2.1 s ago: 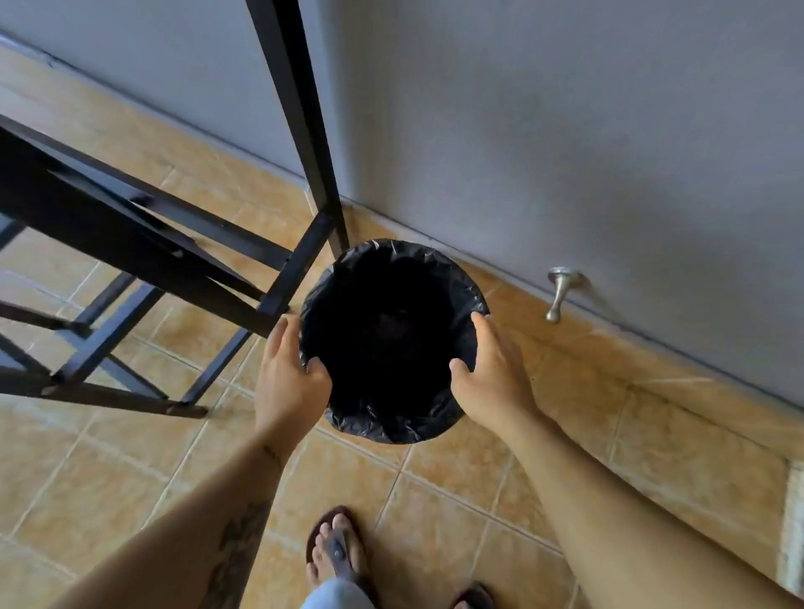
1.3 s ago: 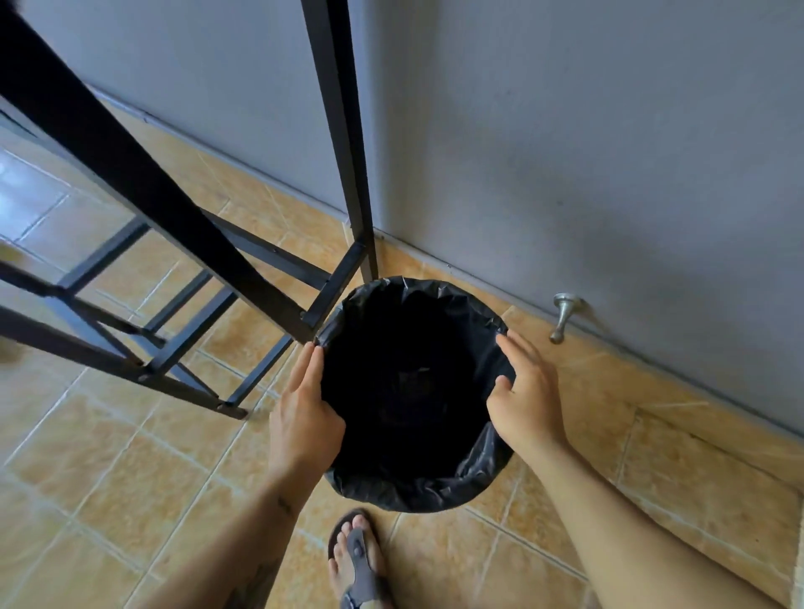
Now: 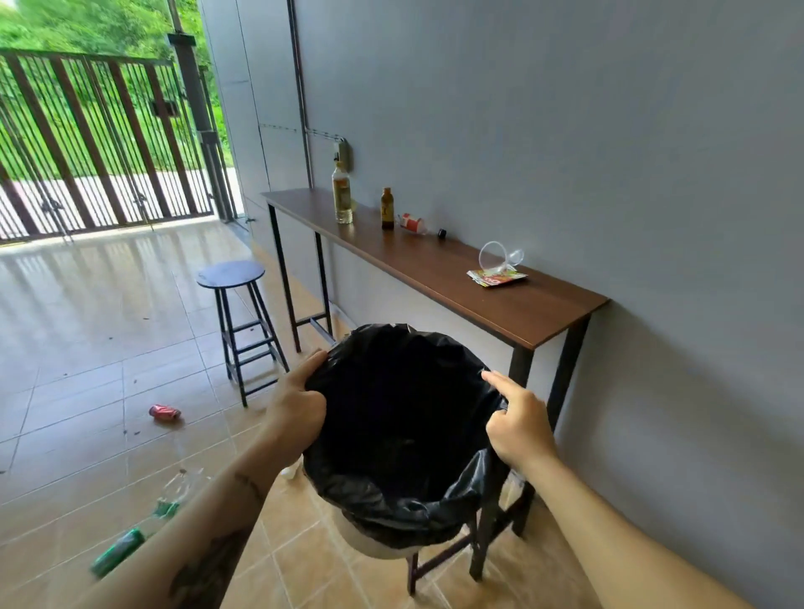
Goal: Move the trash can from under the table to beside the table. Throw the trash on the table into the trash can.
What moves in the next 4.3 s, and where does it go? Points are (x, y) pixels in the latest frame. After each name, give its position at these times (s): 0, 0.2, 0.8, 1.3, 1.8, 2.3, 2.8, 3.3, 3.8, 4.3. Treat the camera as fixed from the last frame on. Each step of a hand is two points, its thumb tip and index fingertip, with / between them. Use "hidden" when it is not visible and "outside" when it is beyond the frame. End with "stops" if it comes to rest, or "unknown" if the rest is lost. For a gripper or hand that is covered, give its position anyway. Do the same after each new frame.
trash can with black liner: (400, 437) (351, 399) (357, 344) (374, 329) (381, 331) (382, 334) (394, 329) (372, 329) (297, 305) (292, 277)
colorful snack wrapper: (496, 276) (496, 276) (496, 276) (490, 270) (453, 276) (372, 328) hidden hidden hidden hidden
clear plastic cup: (499, 259) (499, 259) (499, 259) (499, 259) (499, 259) (499, 259) (441, 277) (373, 291) hidden hidden
left hand: (313, 409)/(335, 349) (268, 371)/(289, 317) (296, 324)/(300, 286) (321, 313)/(320, 287) (330, 312)/(334, 289) (338, 310)/(339, 289) (342, 309)/(344, 287) (325, 307)/(326, 285) (255, 287)/(259, 268) (254, 258)/(261, 242)
right hand: (504, 418)/(482, 372) (449, 389)/(435, 345) (438, 303)/(443, 279) (482, 286)/(488, 266) (462, 281)/(464, 280) (404, 281)/(403, 275) (444, 282)/(442, 261) (377, 291)/(380, 279) (306, 284)/(306, 263) (326, 246)/(331, 227)

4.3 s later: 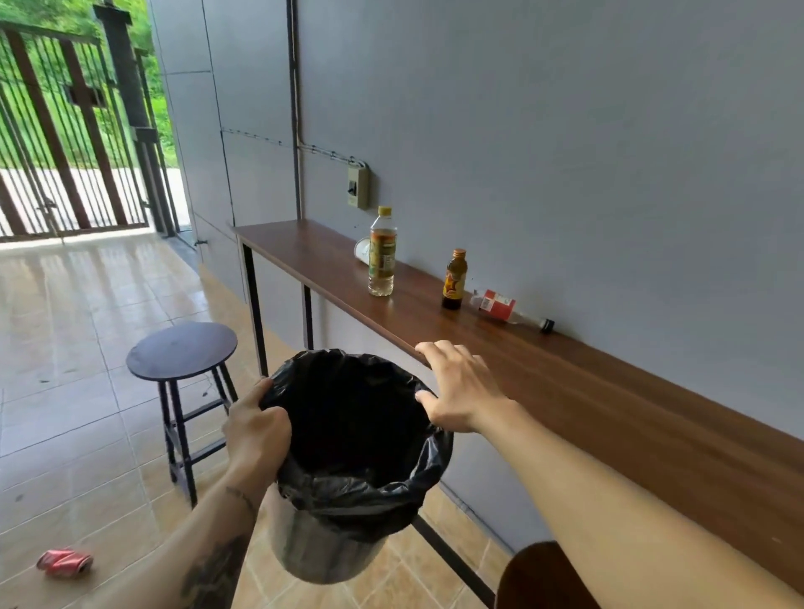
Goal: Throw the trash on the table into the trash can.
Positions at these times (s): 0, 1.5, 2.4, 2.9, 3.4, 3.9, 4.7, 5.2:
trash can with black liner: (352, 458) (344, 397) (348, 375) (353, 361) (325, 367) (307, 373) (319, 343) (307, 338)
red-label cola bottle: (505, 309) (347, 341) (329, 397) stops
small brown glass bottle: (455, 280) (455, 280) (455, 280) (448, 270) (318, 357) (315, 371) (311, 393) (311, 393)
yellow-capped tea bottle: (382, 252) (382, 252) (382, 252) (382, 252) (382, 252) (382, 252) (332, 255) (288, 346)
left hand: (274, 424)/(280, 376) (294, 364)/(299, 332) (297, 350)/(302, 324) (308, 335)/(310, 309) (274, 340)/(277, 313) (250, 354)/(254, 324) (263, 337)/(266, 307) (255, 334)/(253, 304)
right hand: (417, 391)/(418, 345) (349, 342)/(354, 317) (442, 291)/(469, 257) (435, 266)/(453, 239) (304, 346)/(304, 318) (345, 284)/(361, 255) (322, 267)/(327, 254) (293, 346)/(305, 334)

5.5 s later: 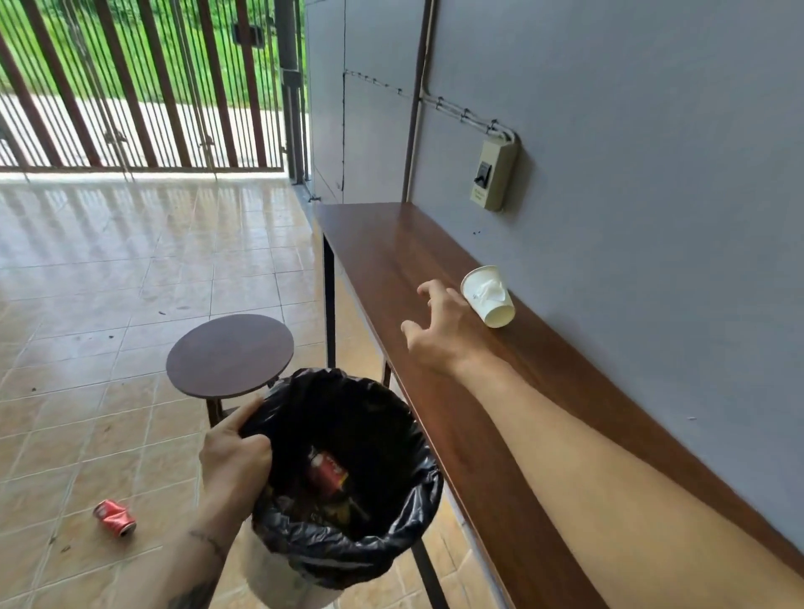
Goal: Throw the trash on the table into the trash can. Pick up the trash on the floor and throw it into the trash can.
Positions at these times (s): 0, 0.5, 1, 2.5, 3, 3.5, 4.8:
trash can with black liner: (342, 481) (344, 468) (301, 468) outside outside outside outside
dented white paper cup: (487, 296) (479, 289) (274, 358) outside stops
left hand: (260, 450)/(269, 395) (263, 441)/(275, 382) (171, 478)/(183, 406) outside outside outside outside
right hand: (405, 323)/(420, 291) (474, 313)/(490, 280) (301, 379)/(285, 321) outside outside outside outside

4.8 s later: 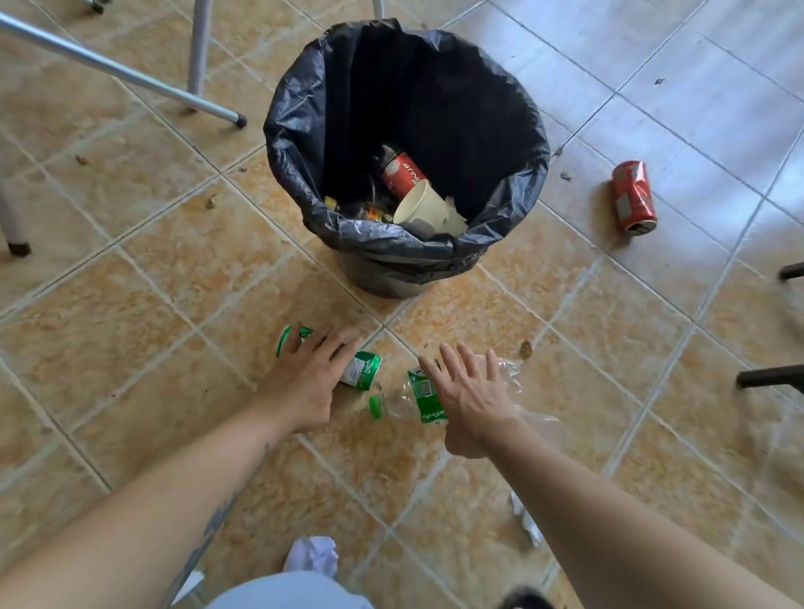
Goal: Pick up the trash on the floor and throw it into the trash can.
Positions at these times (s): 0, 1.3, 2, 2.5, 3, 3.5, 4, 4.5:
green soda can: (329, 357) (369, 97) (376, 178) stops
crushed green-label plastic bottle: (433, 393) (445, 99) (434, 185) stops
white paper cup: (188, 585) (188, 585) (188, 585) (140, 554) (249, 530) (307, 535) (314, 412) hidden
crumpled lavender-white paper ball: (312, 556) (312, 556) (312, 556) (312, 556) (312, 556) (328, 549) (350, 400) (409, 169)
clear plastic cup: (543, 431) (543, 431) (543, 431) (543, 431) (533, 430) (502, 497) (515, 341) (457, 124)
crumpled white tissue: (525, 517) (525, 517) (525, 517) (525, 517) (525, 517) (514, 517) (499, 379) hidden
left hand: (327, 387)/(355, 338) (395, 73)/(344, 34) (279, 347)/(287, 309) (217, 552)/(180, 507) (288, 562)/(282, 498) (322, 587)/(334, 556) (363, 423)/(371, 409) (399, 82)/(368, 57)
right hand: (455, 427)/(423, 349) (409, 84)/(498, 10) (453, 318)/(459, 253) (515, 472)/(507, 398) (542, 474)/(563, 426) (509, 540)/(526, 492) (487, 399)/(542, 338) (458, 175)/(510, 130)

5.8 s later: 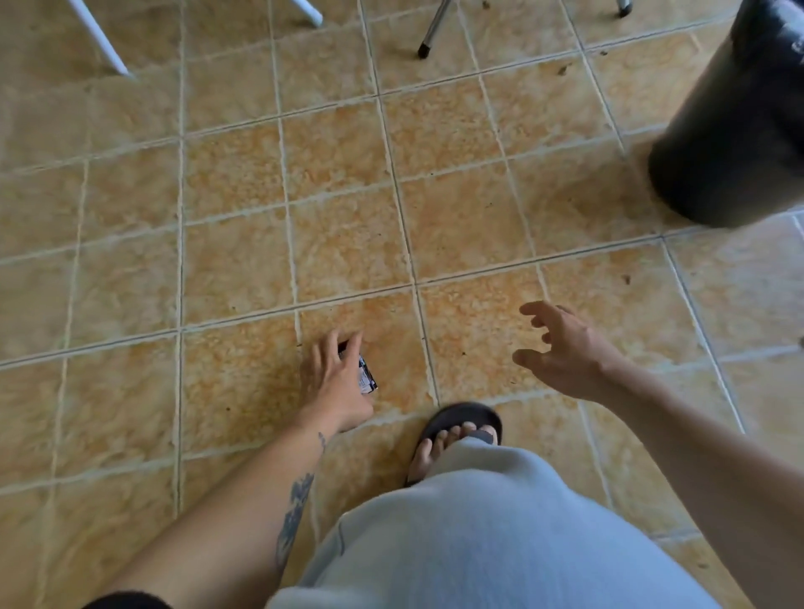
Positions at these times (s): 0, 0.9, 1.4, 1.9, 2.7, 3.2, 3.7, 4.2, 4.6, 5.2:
small dark blue carton: (359, 373) outside outside outside hidden hidden hidden hidden hidden hidden
left hand: (373, 398)/(359, 333) (720, 448)/(746, 415) (748, 536)/(783, 511) outside outside outside outside outside outside outside
right hand: (512, 353)/(522, 307) outside outside outside outside outside outside outside outside outside

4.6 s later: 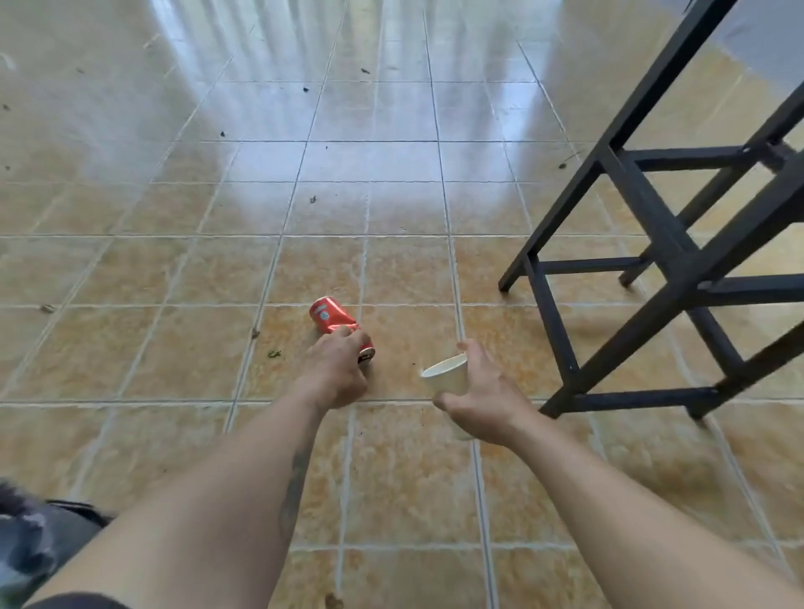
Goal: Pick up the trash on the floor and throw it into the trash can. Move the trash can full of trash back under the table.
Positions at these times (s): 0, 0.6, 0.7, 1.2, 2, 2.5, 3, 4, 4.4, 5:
trash can with black liner: (38, 534) (38, 534) (38, 534) (38, 534) (38, 534) (38, 534) (116, 593) hidden hidden hidden
white paper cup: (450, 387) (445, 381) (451, 383) (280, 547) outside stops
dented red soda can: (339, 326) (340, 360) (368, 355) (26, 601) outside stops
left hand: (364, 365)/(368, 344) (370, 376)/(369, 343) (379, 372)/(371, 336) outside outside outside outside unknown
right hand: (435, 394)/(457, 341) (436, 388)/(446, 330) (441, 393)/(451, 331) outside/(199, 462) outside outside outside unknown

